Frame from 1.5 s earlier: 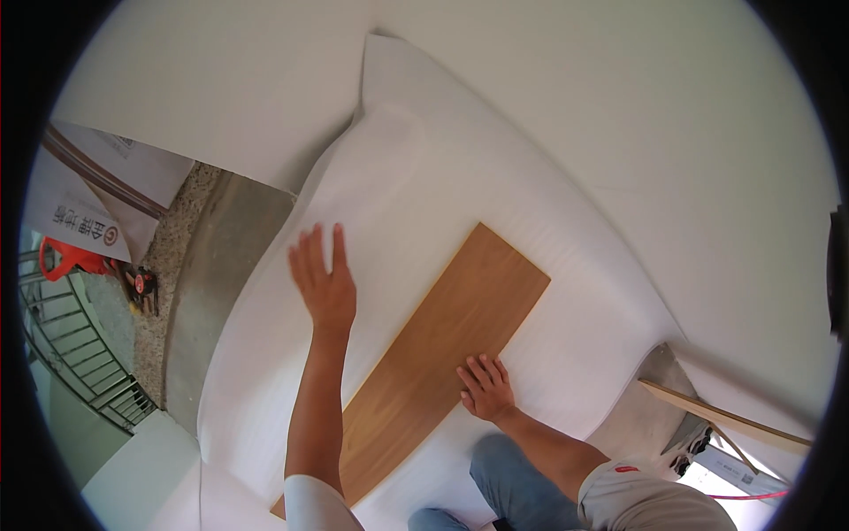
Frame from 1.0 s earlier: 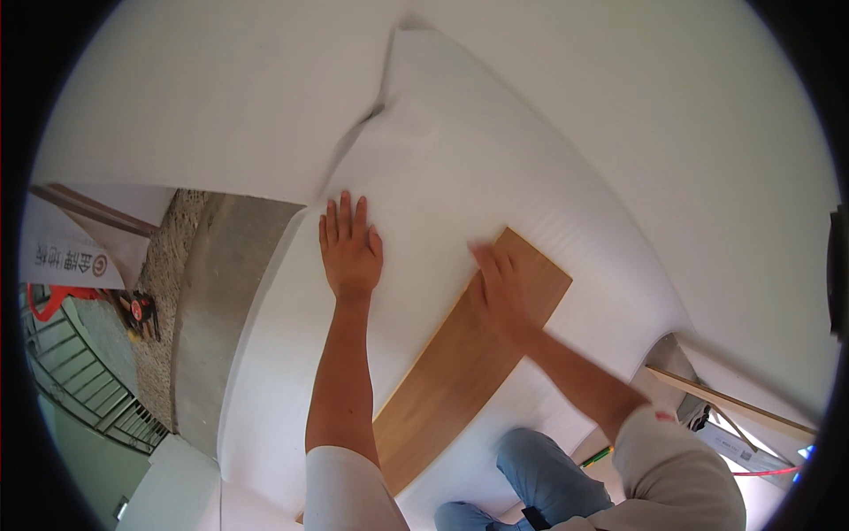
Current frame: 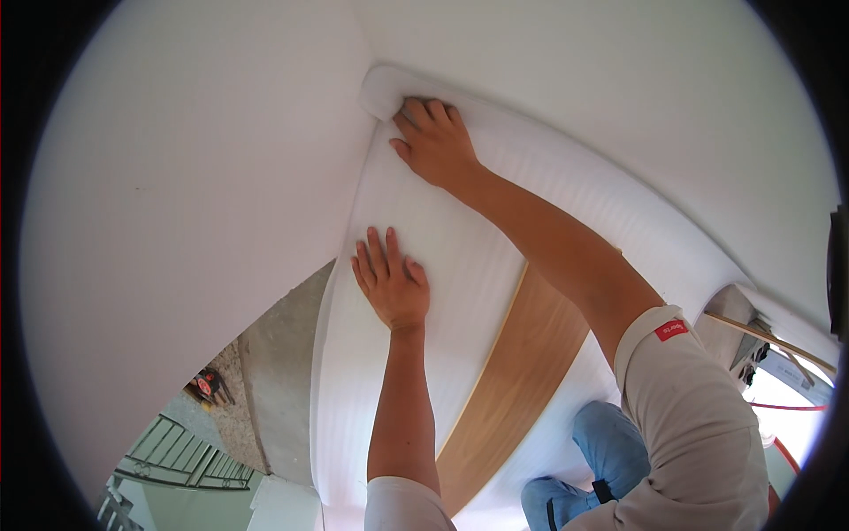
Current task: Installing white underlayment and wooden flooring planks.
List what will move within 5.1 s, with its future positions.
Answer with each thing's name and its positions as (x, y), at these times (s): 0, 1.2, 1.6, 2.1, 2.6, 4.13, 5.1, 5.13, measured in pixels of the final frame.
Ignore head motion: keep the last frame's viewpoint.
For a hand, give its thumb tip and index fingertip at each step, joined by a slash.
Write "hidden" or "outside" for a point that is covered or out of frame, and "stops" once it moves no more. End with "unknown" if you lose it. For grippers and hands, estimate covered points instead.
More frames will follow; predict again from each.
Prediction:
white foam underlayment sheet: (458, 279) (446, 373) stops
green and yellow utility knife: hidden hidden hidden (672, 415) (683, 404) (330, 307) (398, 328) (404, 334)
left hand: (408, 258)/(395, 230) (453, 329)/(435, 316) (512, 495)/(501, 491) (548, 516)/(544, 512) (473, 490)/(465, 486) (372, 299)/(353, 276) stops
right hand: (406, 139)/(403, 114) (505, 271)/(506, 245) (590, 338)/(589, 325) (656, 412)/(661, 395) (682, 406)/(684, 397) (388, 259)/(397, 249) (447, 297)/(453, 283) (452, 303)/(457, 288)

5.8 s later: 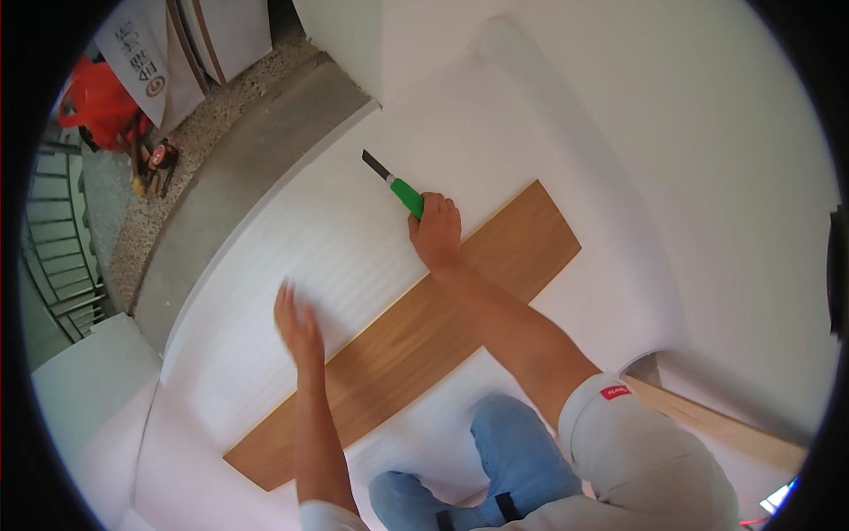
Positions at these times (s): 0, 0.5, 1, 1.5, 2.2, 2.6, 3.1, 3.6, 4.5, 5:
wooden flooring plank: (405, 345) (405, 345) (405, 345) (360, 387) (286, 295) (267, 290) (268, 313) (256, 323) (270, 333) (270, 333)
green and yellow utility knife: (403, 192) (492, 333) (456, 329) (488, 329) (431, 212) (366, 249) (387, 247) (290, 383) (298, 389) (293, 393)
left hand: (304, 305)/(291, 288) (248, 465)/(250, 467) (225, 484)/(233, 483) (228, 479)/(243, 477) (190, 431)/(200, 424) (208, 426)/(201, 420) (227, 436)/(215, 440) (226, 428)/(214, 434) (164, 414)/(155, 412) (172, 396)/(162, 384)
right hand: (416, 212)/(423, 198) (475, 344)/(475, 344) (434, 338)/(436, 342) (469, 332)/(469, 334) (409, 225)/(412, 229) (377, 257)/(391, 237) (381, 261)/(400, 237) (302, 389)/(302, 386) (308, 395)/(307, 389) (298, 404)/(296, 397)

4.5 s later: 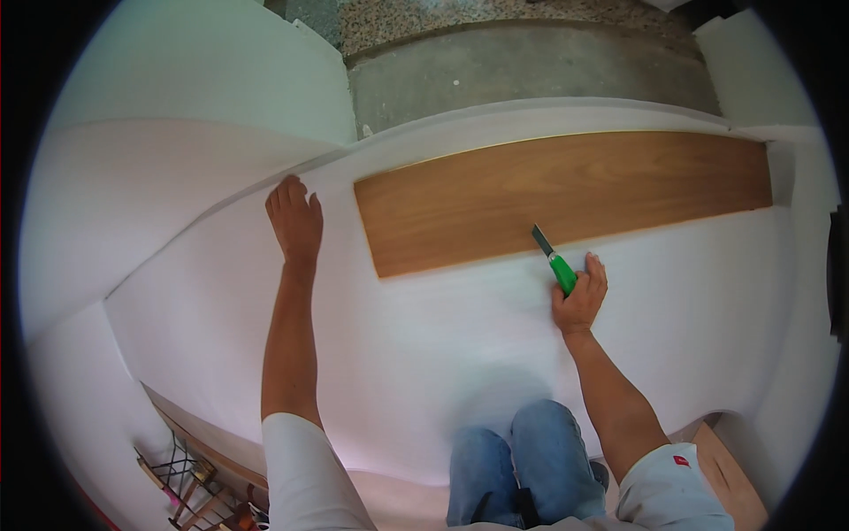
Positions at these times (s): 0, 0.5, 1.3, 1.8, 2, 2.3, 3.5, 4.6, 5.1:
wooden flooring plank: (577, 189) (577, 189) (577, 189) (577, 189) (577, 189) (577, 189) (529, 186) (609, 159) (598, 177)
green and yellow utility knife: (560, 269) (564, 270) (362, 201) (363, 191) (364, 204) (373, 210) (506, 251) (568, 239) (562, 222)
left hand: (313, 197)/(306, 185) (344, 183)/(345, 160) (341, 189)/(341, 161) (340, 189)/(342, 160) (340, 189)/(342, 160) (336, 191)/(340, 162) (338, 190)/(337, 169) (355, 184)/(344, 165) (348, 251)/(335, 235)
right hand: (568, 282)/(577, 275) (556, 285)/(566, 276) (360, 218)/(376, 225) (362, 217)/(376, 226) (361, 220)/(375, 231) (367, 226)/(379, 236) (486, 250)/(483, 254) (574, 255)/(585, 244) (567, 242)/(578, 233)

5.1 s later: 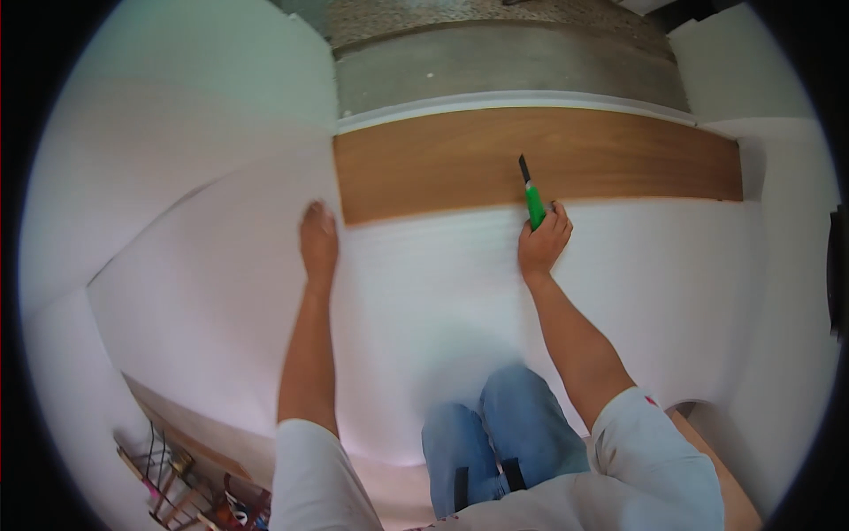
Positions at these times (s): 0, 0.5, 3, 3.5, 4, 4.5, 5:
green and yellow utility knife: (533, 202) (567, 300) (579, 370) (564, 388) (499, 472) hidden hidden
left hand: (336, 219)/(325, 205) (433, 490)/(437, 492) unknown
right hand: (538, 221)/(547, 213) (563, 313)/(572, 309) (578, 381)/(582, 378) (566, 399)/(574, 397) (537, 485)/(541, 483) (542, 516)/(561, 507) outside

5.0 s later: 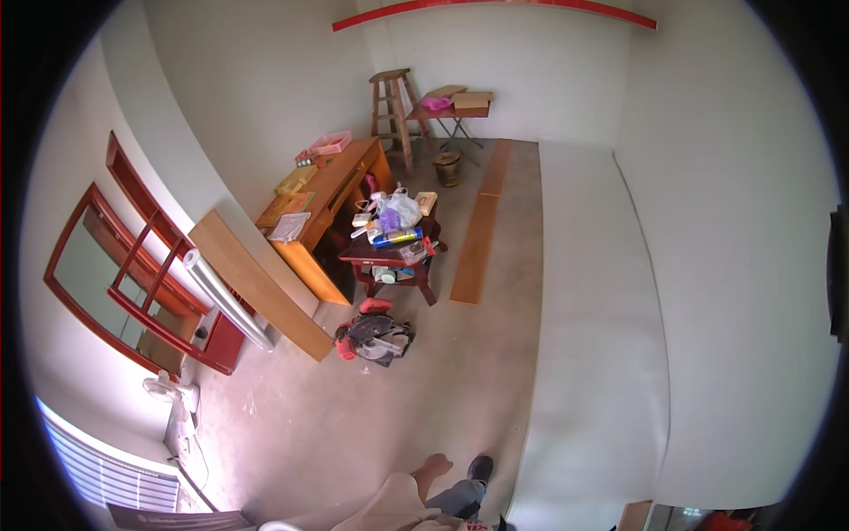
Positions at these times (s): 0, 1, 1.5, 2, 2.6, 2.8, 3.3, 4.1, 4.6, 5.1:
white foam underlayment sheet: (597, 319) (597, 319) (597, 319) (597, 319) (597, 319) (597, 319) (597, 319) (603, 320) (606, 318) (602, 346)
green and yellow utility knife: hidden (624, 335) (594, 296) (575, 266) (591, 230) (582, 239) (589, 265) (603, 271) stops
left hand: (453, 464)/(443, 466) (459, 315)/(458, 317) (456, 245)/(455, 252) (528, 184)/(527, 187) (490, 206)/(485, 208) (504, 212)/(502, 214) (560, 238)/(569, 233) (565, 240)/(571, 227) (562, 239)/(570, 228) (640, 265)/(648, 264)
right hand: outside (614, 361)/(611, 370) (575, 321)/(567, 331) (557, 293)/(547, 296) (579, 253)/(577, 263) (569, 260)/(569, 268) (579, 284)/(582, 289) (603, 283)/(609, 287) (608, 276)/(615, 280) (606, 271)/(613, 276)

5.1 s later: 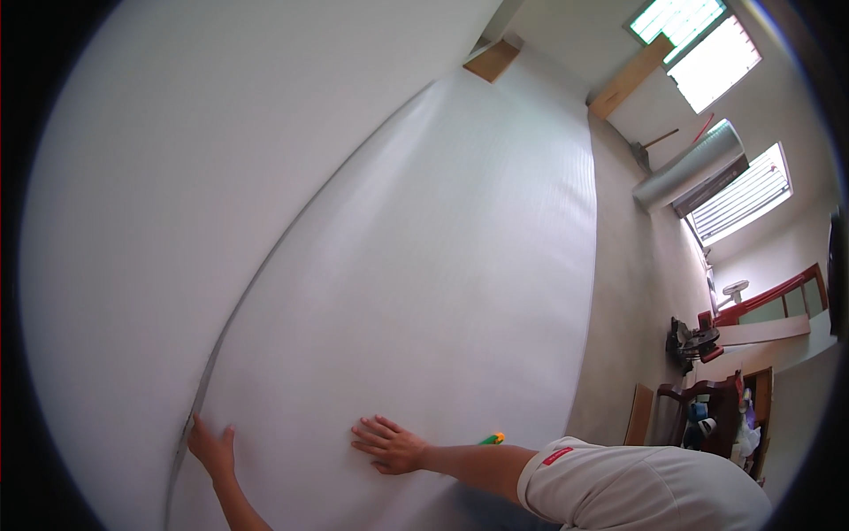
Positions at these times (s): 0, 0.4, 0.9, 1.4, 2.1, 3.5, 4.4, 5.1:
white foam underlayment sheet: (424, 299) (419, 315) (411, 314) (395, 330) (374, 347) (416, 288) (351, 415) (351, 415)
green and yellow utility knife: (492, 439) (492, 439) (492, 439) (492, 439) (492, 439) (492, 439) (492, 439) (455, 437)
left hand: (225, 434)/(198, 419) (246, 469)/(233, 465) (276, 428)/(259, 407) (268, 422)/(252, 403) (263, 425)/(248, 404) (228, 463)/(208, 453) outside outside
right hand: (375, 462)/(354, 441) (380, 461)/(359, 443) (382, 460)/(360, 443) (305, 274)/(305, 245) (308, 324)/(299, 296) (363, 337)/(357, 308) (421, 360)/(423, 332) (459, 423)/(450, 415)

